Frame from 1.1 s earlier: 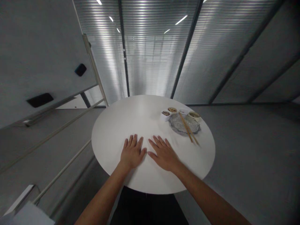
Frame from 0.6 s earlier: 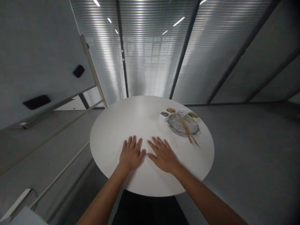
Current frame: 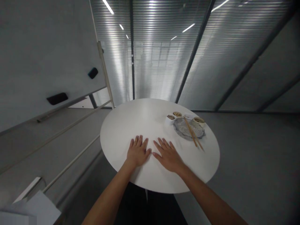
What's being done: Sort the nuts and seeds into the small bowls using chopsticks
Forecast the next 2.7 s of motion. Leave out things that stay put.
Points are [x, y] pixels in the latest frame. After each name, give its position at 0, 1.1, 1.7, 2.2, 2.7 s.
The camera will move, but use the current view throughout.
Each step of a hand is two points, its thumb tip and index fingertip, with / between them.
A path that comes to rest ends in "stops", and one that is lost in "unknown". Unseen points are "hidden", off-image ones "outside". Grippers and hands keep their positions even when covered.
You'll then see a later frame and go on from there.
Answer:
right hand: [154, 154]/[154, 142] outside outside outside outside

